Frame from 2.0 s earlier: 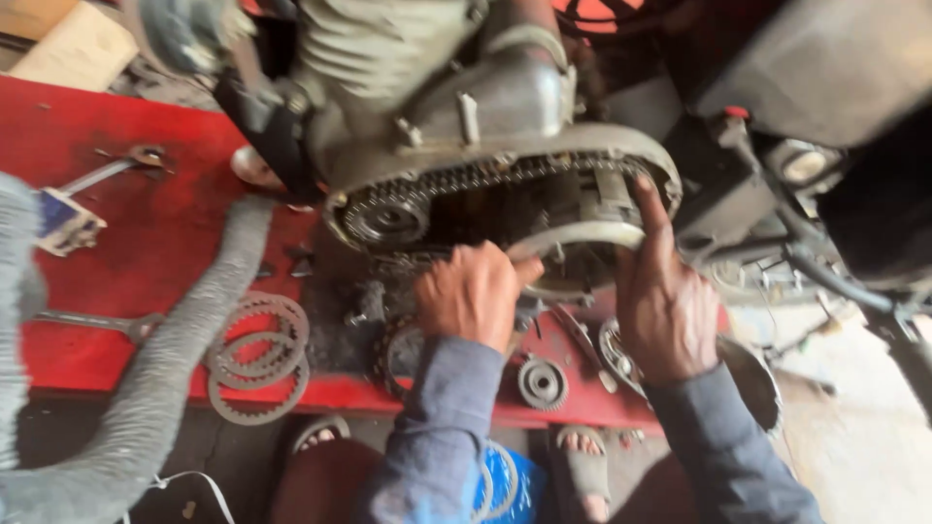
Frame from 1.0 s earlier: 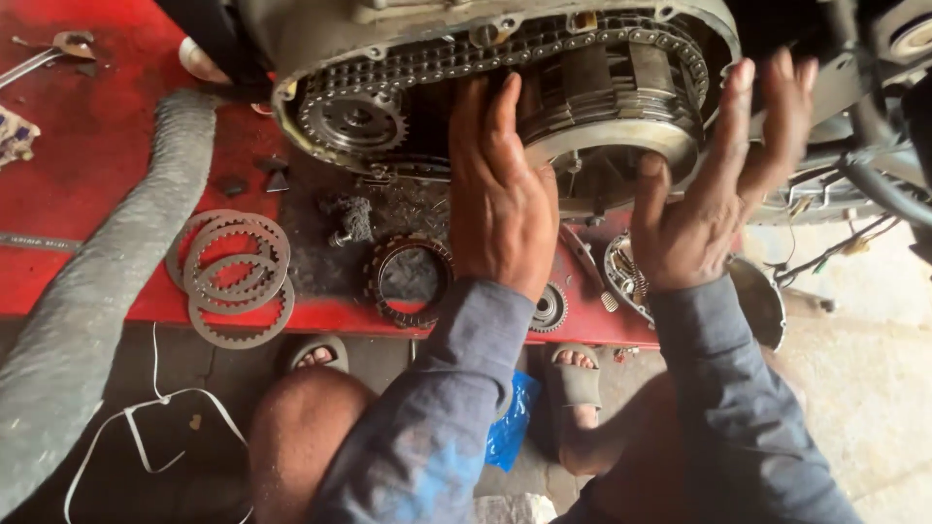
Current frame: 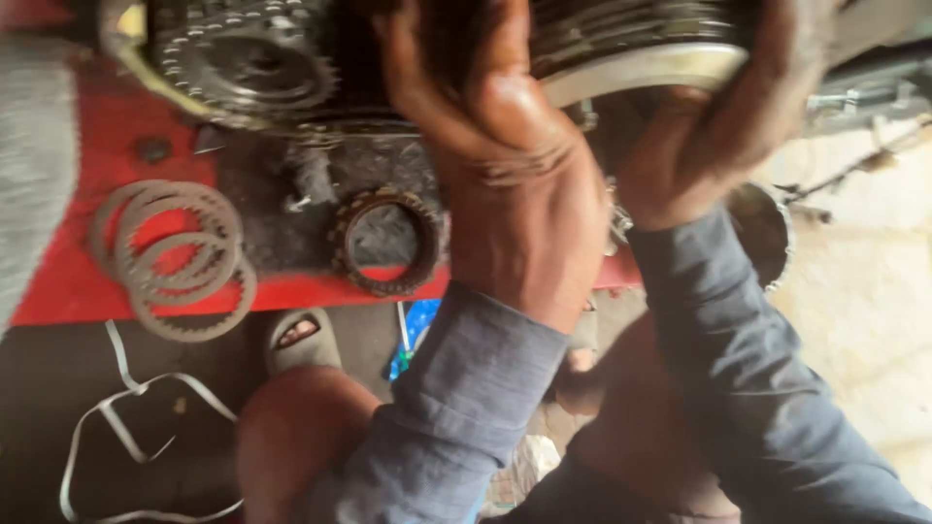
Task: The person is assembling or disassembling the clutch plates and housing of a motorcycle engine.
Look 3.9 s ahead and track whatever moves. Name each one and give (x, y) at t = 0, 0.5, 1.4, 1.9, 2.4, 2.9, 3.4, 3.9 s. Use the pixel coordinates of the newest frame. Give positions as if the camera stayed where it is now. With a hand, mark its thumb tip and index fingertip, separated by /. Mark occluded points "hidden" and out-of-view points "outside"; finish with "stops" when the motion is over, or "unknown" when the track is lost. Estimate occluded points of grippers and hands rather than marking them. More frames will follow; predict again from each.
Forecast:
round metal clutch hub with plate stack: (633, 87) (642, 104) (640, 81) (656, 70) (663, 67) (646, 23) (625, 37) (600, 55)
left hand: (523, 93)/(507, 26) (518, 110)/(524, 50) (579, 135)/(552, 27) (578, 130)/(556, 18) (582, 114)/outside (563, 56)/outside (522, 71)/outside (484, 75)/outside
right hand: (696, 82)/outside (696, 70)/outside (754, 84)/outside (741, 86)/outside (761, 70)/outside (698, 11)/outside (633, 13)/outside (635, 51)/outside

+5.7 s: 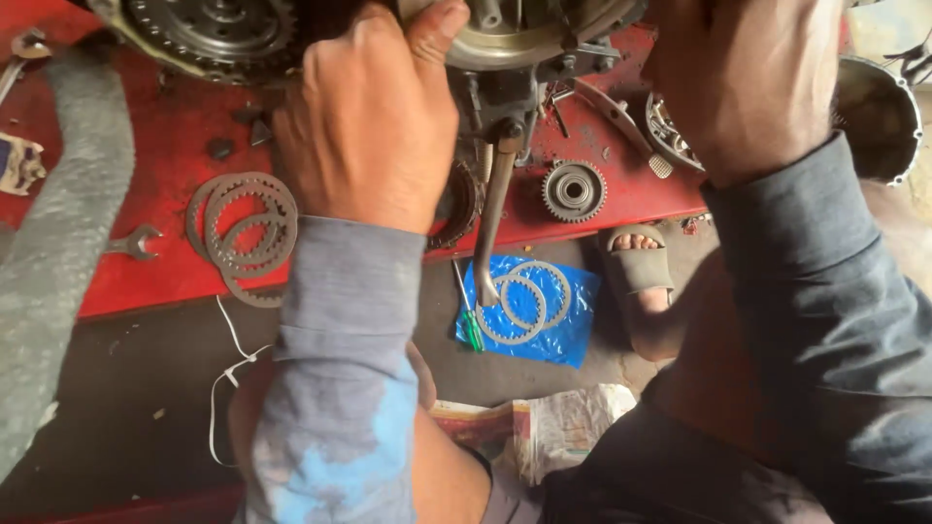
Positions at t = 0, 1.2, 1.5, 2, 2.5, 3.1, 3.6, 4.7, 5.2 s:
round metal clutch hub with plate stack: (517, 17) outside outside outside outside outside outside outside outside
left hand: (439, 2)/(398, 51) outside outside/(431, 30) outside outside outside/(566, 22) outside/(562, 35) outside/(567, 46) outside/(564, 34)
right hand: outside/(690, 12) outside/(613, 3) outside/(547, 44) outside/(529, 29) (581, 0)/(543, 63) (588, 20)/(544, 68) outside/(643, 24) outside outside

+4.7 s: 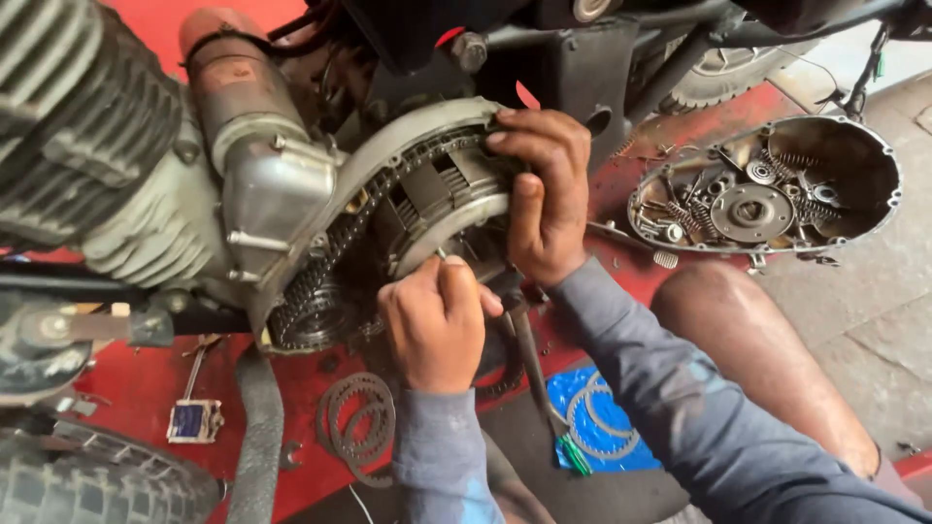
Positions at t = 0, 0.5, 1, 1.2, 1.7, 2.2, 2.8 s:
left hand: (456, 257)/(482, 300) (455, 255)/(479, 291) (468, 243)/(488, 286) (459, 244)/(481, 293) (478, 240)/(475, 282) (463, 241)/(465, 282) (472, 247)/(461, 294)
right hand: (530, 172)/(511, 145) (521, 169)/(488, 154) (526, 153)/(497, 149) (514, 159)/(490, 155) (535, 153)/(509, 154) (517, 162)/(489, 165) (513, 162)/(502, 145)

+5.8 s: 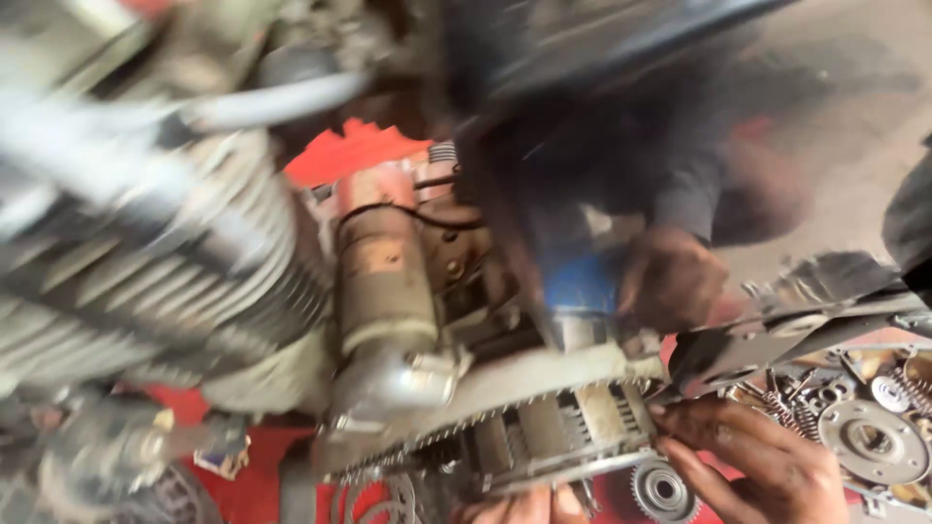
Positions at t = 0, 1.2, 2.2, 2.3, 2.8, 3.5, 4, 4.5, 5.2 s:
round metal clutch hub with plate stack: (568, 469) outside outside outside (533, 518) (596, 462) (587, 447) (587, 415) (541, 462)
left hand: (556, 496)/(541, 460) outside outside outside outside outside/(602, 523) (542, 491)/(478, 446) (459, 463)/(451, 446) (431, 493)/(428, 471)
right hand: (665, 448)/(668, 417) outside outside outside (666, 520)/(671, 513) (667, 468)/(678, 474) (655, 449)/(670, 468) (663, 452)/(662, 463) (607, 458)/(615, 454)

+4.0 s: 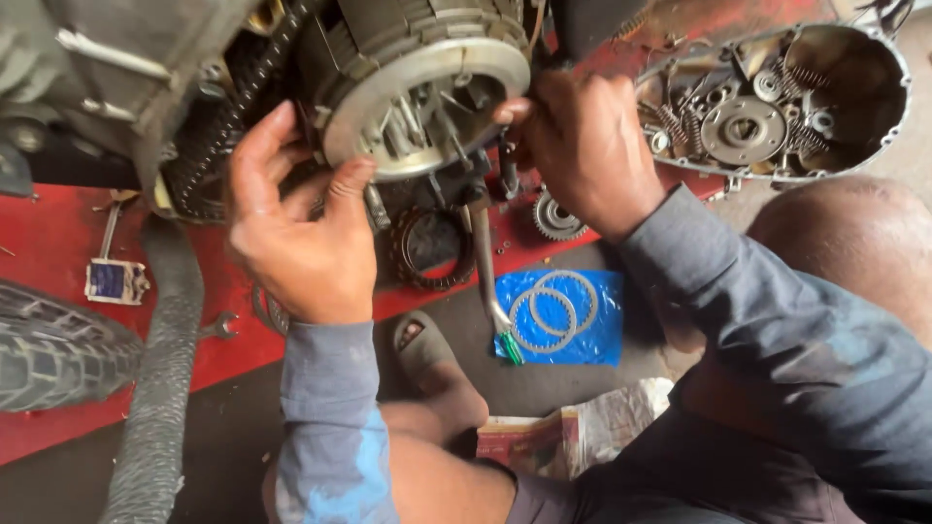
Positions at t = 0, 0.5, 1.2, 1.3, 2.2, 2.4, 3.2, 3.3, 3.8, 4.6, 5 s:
round metal clutch hub with plate stack: (425, 102) (429, 85) (357, 126) (347, 126) (354, 128) (354, 127) (348, 140) (349, 134) (364, 120) (401, 94) (409, 96)
left hand: (377, 154)/(284, 111) (281, 157)/(272, 146) (231, 168)/(232, 158) (222, 173)/(227, 167) (238, 179)/(227, 167) (238, 177)/(229, 168) (236, 191)/(215, 171) (236, 189)/(222, 169) (242, 174)/(236, 164) (298, 142)/(282, 136) (308, 157)/(286, 143)
right hand: (507, 100)/(529, 128) (513, 97)/(517, 121) (453, 118)/(471, 130) (448, 120)/(469, 129) (481, 76)/(468, 113) (477, 81)/(468, 112) (476, 95)/(474, 104) (478, 91)/(481, 88) (505, 73)/(504, 54) (530, 36)/(532, 11) (529, 32)/(536, 17)

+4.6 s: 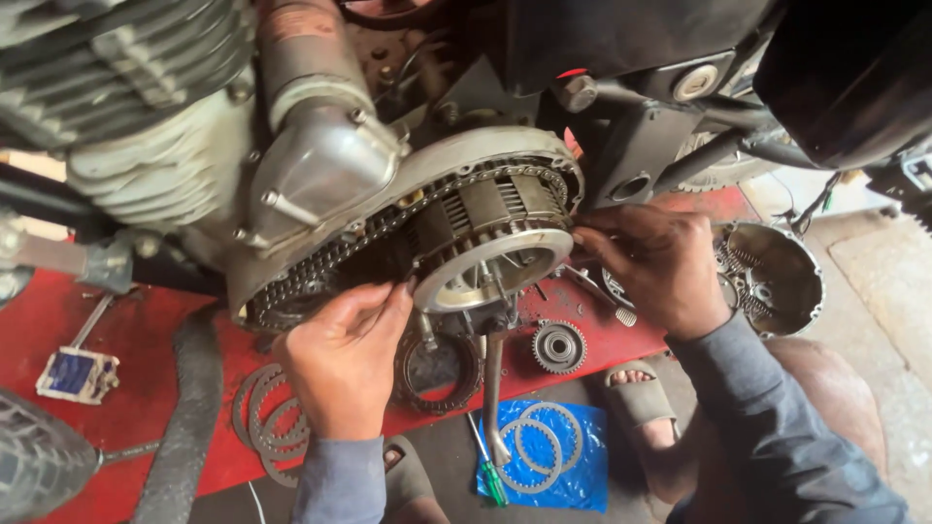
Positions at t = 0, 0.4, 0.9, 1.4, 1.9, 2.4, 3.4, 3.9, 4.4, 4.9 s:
round metal clutch hub with plate stack: (491, 263) (495, 264) (495, 265) (508, 277) (504, 258) (500, 248) (497, 232) (490, 249) (495, 257) (494, 239)
left hand: (401, 291)/(385, 284) (402, 301)/(385, 289) (405, 291)/(392, 281) (436, 311)/(399, 278) (443, 290)/(398, 266) (428, 293)/(402, 259) (422, 282)/(425, 292) (443, 274)/(419, 297) (438, 271)/(422, 301) (449, 254)/(418, 283)
right hand: (586, 233)/(587, 217) (586, 230)/(589, 221) (578, 230)/(586, 225) (641, 247)/(636, 234) (559, 252)/(590, 210) (561, 244)/(586, 235) (552, 243)/(558, 252) (554, 231)/(569, 234) (560, 227)/(566, 238) (574, 215)/(561, 222)

